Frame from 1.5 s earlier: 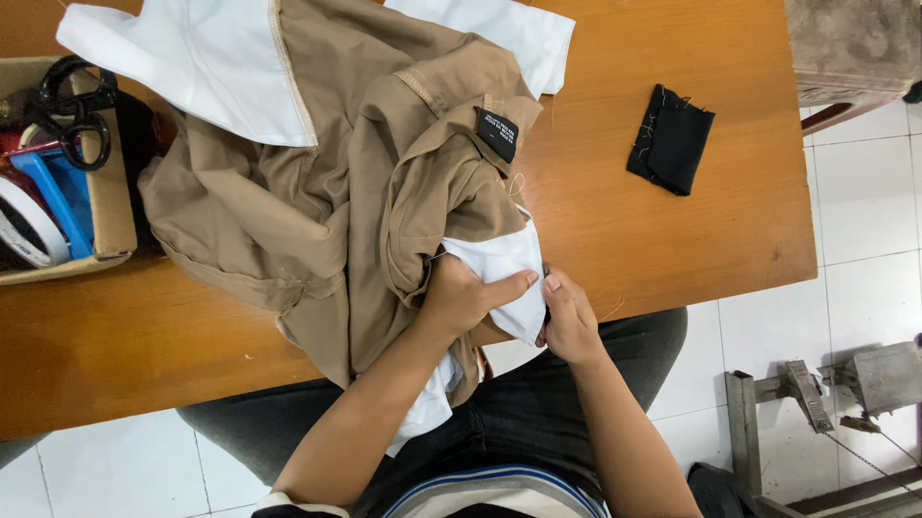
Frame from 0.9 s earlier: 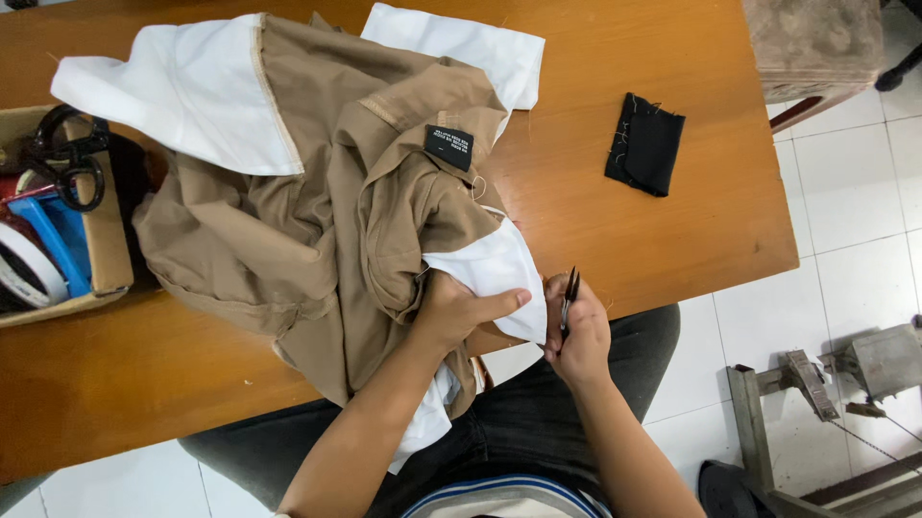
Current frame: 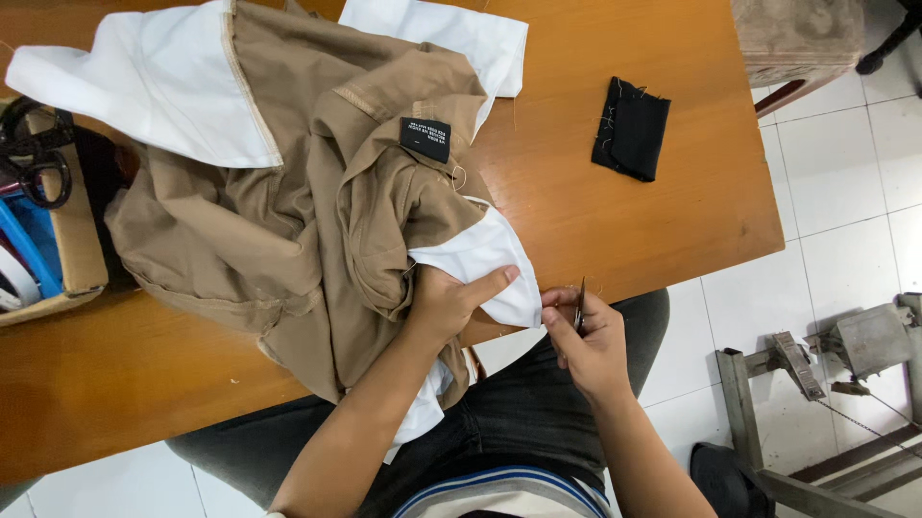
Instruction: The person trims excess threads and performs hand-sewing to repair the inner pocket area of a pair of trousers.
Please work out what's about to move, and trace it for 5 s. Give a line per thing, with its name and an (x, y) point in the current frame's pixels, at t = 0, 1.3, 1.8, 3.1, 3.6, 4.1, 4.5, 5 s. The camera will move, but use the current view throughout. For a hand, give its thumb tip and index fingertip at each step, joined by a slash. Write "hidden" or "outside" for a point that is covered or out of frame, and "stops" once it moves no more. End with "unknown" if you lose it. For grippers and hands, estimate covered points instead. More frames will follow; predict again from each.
black thread snips: (581, 307) (542, 329) (542, 329) (554, 357) stops
left hand: (510, 278)/(489, 226) (516, 280)/(489, 222) (513, 278)/(488, 219) (521, 311)/(508, 251) (527, 314)/(514, 255) (524, 323)/(515, 267) (522, 313)/(513, 257) (527, 315)/(519, 265)
right hand: (545, 310)/(543, 301) (549, 326)/(525, 366) (548, 328)/(532, 364) (563, 336)/(545, 372) (560, 332)/(544, 368) stops

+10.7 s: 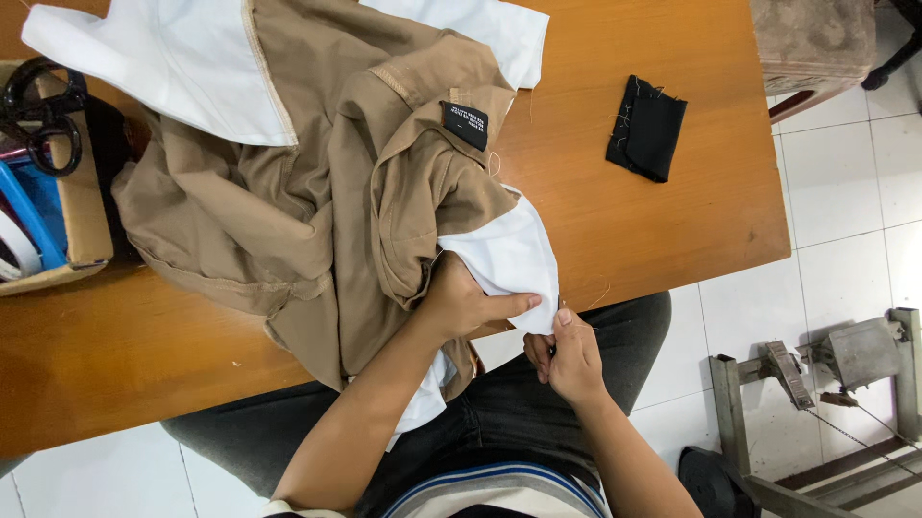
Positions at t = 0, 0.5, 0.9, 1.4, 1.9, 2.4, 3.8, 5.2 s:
black thread snips: (553, 342) (554, 339) (551, 339) (554, 337) (552, 335) (557, 325) (626, 259) (607, 215)
left hand: (530, 311)/(526, 259) (528, 305)/(525, 253) (530, 307)/(526, 255) (530, 307)/(525, 253) (531, 304)/(527, 253) (531, 304)/(529, 254) (528, 298)/(515, 241) (526, 304)/(517, 241)
right hand: (563, 309)/(550, 350) (560, 306)/(547, 362) (560, 304)/(543, 364) (562, 302)/(545, 363) (562, 298)/(544, 356) (563, 293)/(549, 357) (599, 254)/(586, 259) (568, 221)/(570, 215)

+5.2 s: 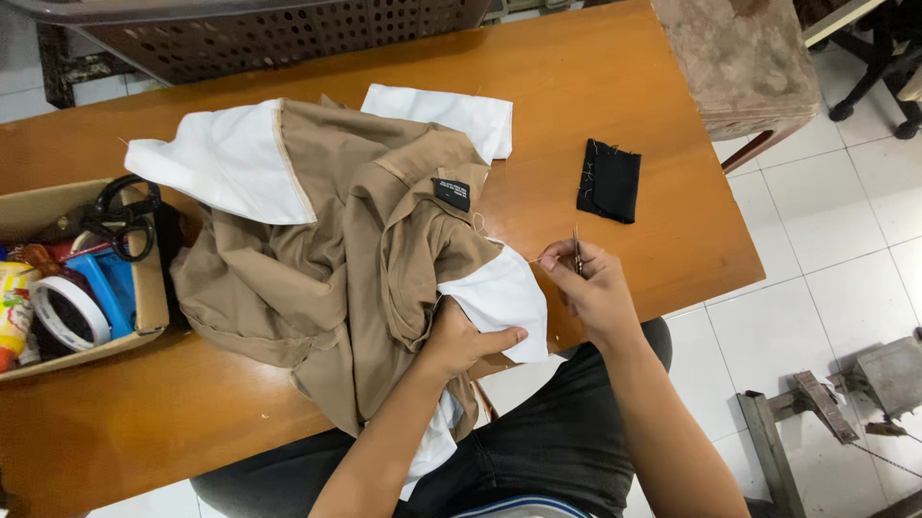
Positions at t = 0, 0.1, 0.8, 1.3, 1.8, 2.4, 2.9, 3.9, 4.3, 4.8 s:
black thread snips: (578, 253) (572, 246) (602, 172) (548, 252) (550, 254) (537, 249) (527, 241) (629, 275) (605, 285) (544, 342)
left hand: (520, 340)/(507, 285) (523, 340)/(507, 285) (514, 338)/(487, 291) (514, 338)/(499, 292) (517, 336)/(504, 290) (511, 335)/(499, 292) (515, 338)/(503, 292) (504, 332)/(492, 293) (501, 332)/(496, 292) (524, 322)/(508, 283)
right hand: (546, 262)/(547, 257) (537, 257)/(540, 249) (594, 181)/(581, 197) (554, 242)/(543, 273) (553, 241)/(547, 272) (538, 238)/(537, 266) (535, 237)/(536, 265) (596, 279)/(590, 280) (589, 285)/(564, 297) (550, 326)/(534, 383)

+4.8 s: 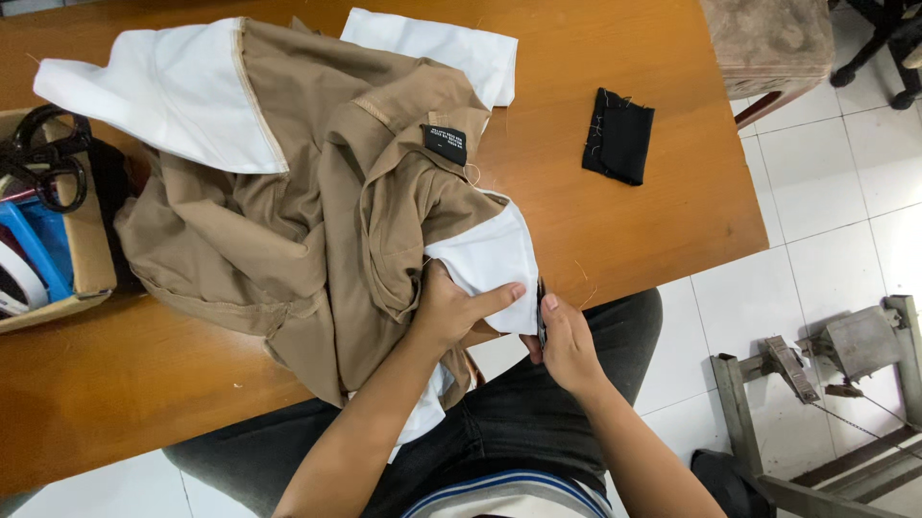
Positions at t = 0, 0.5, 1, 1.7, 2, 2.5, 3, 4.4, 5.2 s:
black thread snips: (542, 309) (541, 304) (540, 303) (539, 297) (541, 302) (538, 292) (540, 293) (537, 282) (542, 310)
right hand: (549, 293)/(528, 351) (549, 293)/(525, 338) (546, 292)/(522, 339) (544, 293)/(520, 342) (547, 292)/(523, 339) (547, 290)/(522, 334) (544, 288)/(523, 339) (542, 281)/(517, 328) (548, 302)/(527, 358)

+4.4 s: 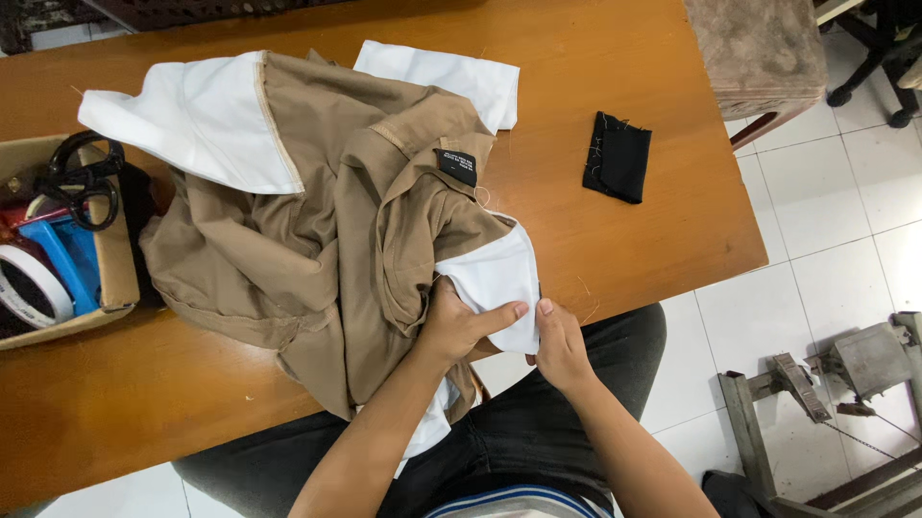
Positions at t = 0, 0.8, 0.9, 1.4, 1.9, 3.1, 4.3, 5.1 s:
black thread snips: (540, 299) (546, 327) (544, 326) (543, 321) (548, 325) (598, 340) (663, 302) hidden
left hand: (526, 308)/(518, 269) (523, 309)/(514, 270) (523, 309)/(516, 274) (521, 310)/(515, 270) (520, 304)/(513, 266) (518, 299)/(501, 259) (479, 498)/(444, 501) (501, 386)/(465, 350)
right hand: (546, 298)/(522, 345) (552, 318)/(532, 375) (549, 318)/(534, 372) (549, 317)/(529, 373) (558, 317)/(531, 370) (571, 335)/(559, 332) (633, 303)/(631, 311) (518, 456)/(515, 462)

